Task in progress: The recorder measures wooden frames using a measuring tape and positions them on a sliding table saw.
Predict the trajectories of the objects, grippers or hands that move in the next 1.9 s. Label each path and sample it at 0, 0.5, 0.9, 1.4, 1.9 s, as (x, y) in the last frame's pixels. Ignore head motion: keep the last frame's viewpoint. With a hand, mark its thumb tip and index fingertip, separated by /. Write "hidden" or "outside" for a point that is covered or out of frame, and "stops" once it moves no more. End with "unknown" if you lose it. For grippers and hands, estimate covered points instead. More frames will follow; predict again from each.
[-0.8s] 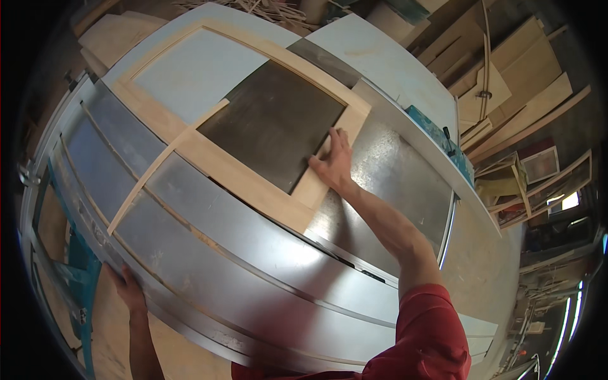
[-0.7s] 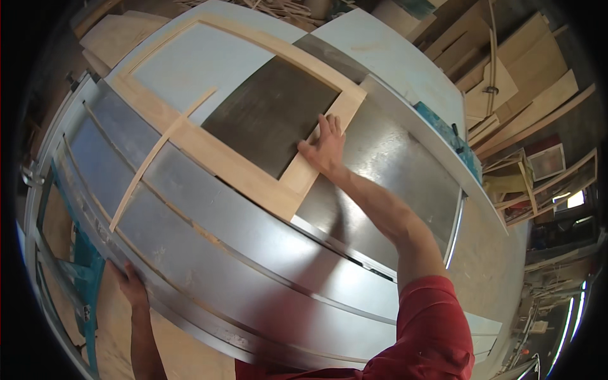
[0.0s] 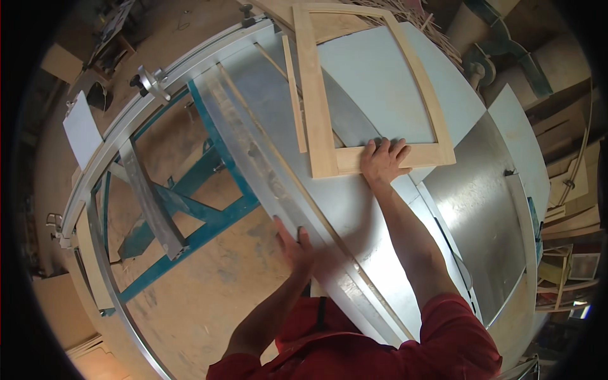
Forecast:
light wooden frame: (371, 87) (388, 87) (400, 110) (349, 177) (311, 169)
metal sliding saw table: (337, 214) (354, 216) (379, 237) stops
left hand: (302, 230)/(274, 218) (299, 217)/(272, 205) (285, 220)/(265, 203) (231, 231)/(230, 222) (231, 241)/(232, 231)
right hand: (372, 144)/(386, 142) (376, 138)/(388, 139) (364, 172)/(381, 165) (294, 272)/(312, 255) (366, 297)/(372, 293)

